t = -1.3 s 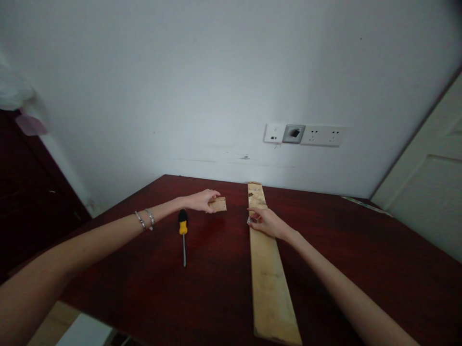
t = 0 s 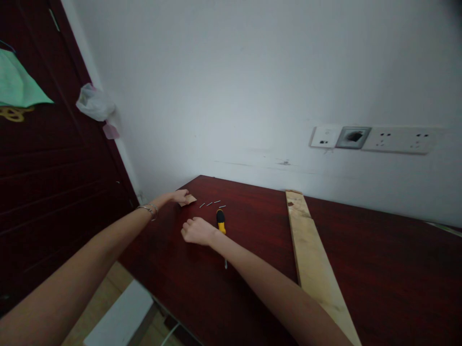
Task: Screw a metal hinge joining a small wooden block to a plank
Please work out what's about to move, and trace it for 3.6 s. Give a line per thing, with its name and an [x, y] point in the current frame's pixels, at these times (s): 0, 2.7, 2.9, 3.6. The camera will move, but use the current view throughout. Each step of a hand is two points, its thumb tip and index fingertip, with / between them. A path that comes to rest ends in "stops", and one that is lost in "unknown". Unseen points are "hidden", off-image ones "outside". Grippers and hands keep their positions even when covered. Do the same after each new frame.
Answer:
long wooden plank: [313, 258] [325, 270] [316, 267] [317, 264]
left hand: [189, 203]/[189, 195] [293, 203]/[282, 194] [316, 214]/[296, 199] [317, 216]/[298, 205]
right hand: [186, 232]/[188, 233] [293, 261]/[299, 242] [292, 271]/[306, 256] [300, 283]/[310, 265]

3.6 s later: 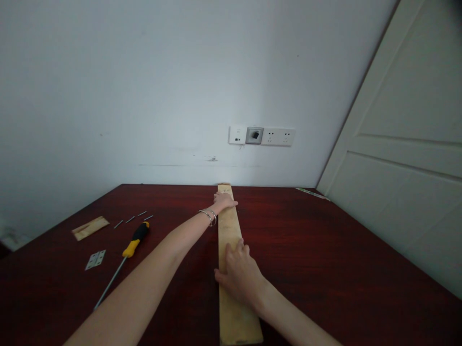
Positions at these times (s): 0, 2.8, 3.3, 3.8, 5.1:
long wooden plank: [232, 248] [152, 201] [149, 200] [141, 197] [141, 197]
right hand: [218, 272]/[228, 251] [165, 216]/[168, 203] [161, 212]/[168, 199] [222, 197]/[222, 193] [242, 217]/[242, 212]

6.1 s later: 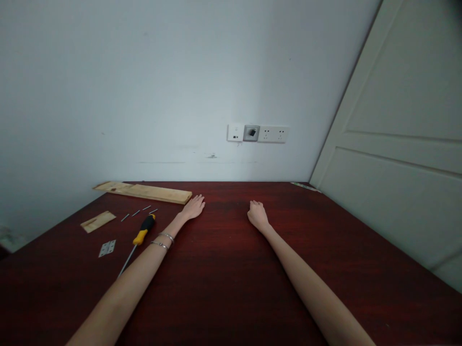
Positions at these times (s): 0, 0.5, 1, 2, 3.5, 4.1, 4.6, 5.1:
long wooden plank: [144, 192] [144, 192] [144, 192] [144, 192] [151, 186] [162, 177] [200, 184] [214, 195]
right hand: [253, 210]/[249, 204] [253, 211]/[251, 208] [252, 211]/[251, 208] [190, 199]/[195, 192] [177, 204]/[182, 193] [206, 209]/[207, 183] [202, 209]/[216, 186] [206, 208]/[222, 192]

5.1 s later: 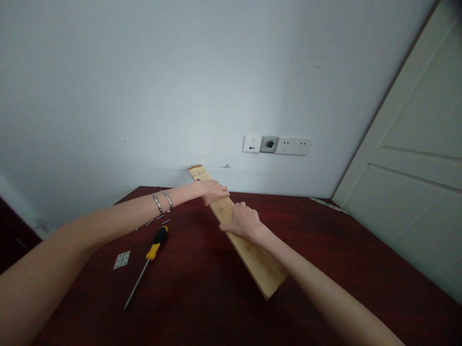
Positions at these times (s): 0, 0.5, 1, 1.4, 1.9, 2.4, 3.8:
long wooden plank: [231, 220] [244, 245] [258, 255] [256, 260] stops
left hand: [208, 203]/[225, 199] [215, 198]/[230, 199] [234, 201]/[250, 204] [247, 206]/[259, 211] [243, 210]/[255, 214] stops
right hand: [220, 227]/[237, 209] [229, 242]/[249, 227] [245, 255]/[265, 247] [242, 255]/[264, 251] stops

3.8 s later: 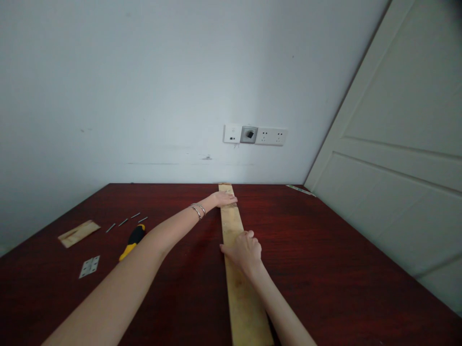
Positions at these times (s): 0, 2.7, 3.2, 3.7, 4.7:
small wooden block: [79, 234] [62, 241] [71, 241] [114, 208] [204, 226]
right hand: [223, 245]/[244, 237] [92, 240]/[84, 236] [90, 245]/[89, 232] [128, 215]/[131, 199] [210, 235]/[211, 214]

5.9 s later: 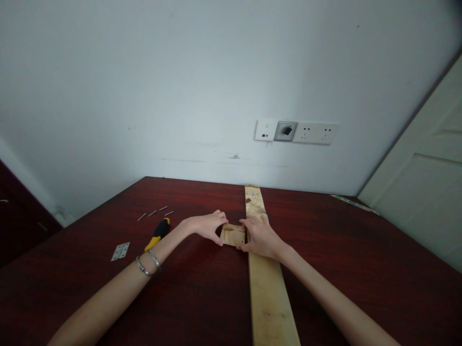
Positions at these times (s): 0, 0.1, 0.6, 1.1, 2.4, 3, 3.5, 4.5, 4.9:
left hand: [222, 248]/[228, 230] [222, 248]/[229, 230] [222, 250]/[230, 226] [225, 246]/[230, 230] [226, 246]/[230, 228] [226, 248]/[231, 220] [227, 246]/[228, 229] [176, 210]/[180, 205] [124, 241]/[131, 233]
right hand: [239, 249]/[238, 223] [239, 250]/[238, 223] [261, 220]/[257, 209] [255, 227]/[254, 214] [254, 228]/[254, 214] [254, 228]/[253, 215] [254, 229]/[254, 215] [255, 228]/[254, 216] [238, 223]/[235, 214]

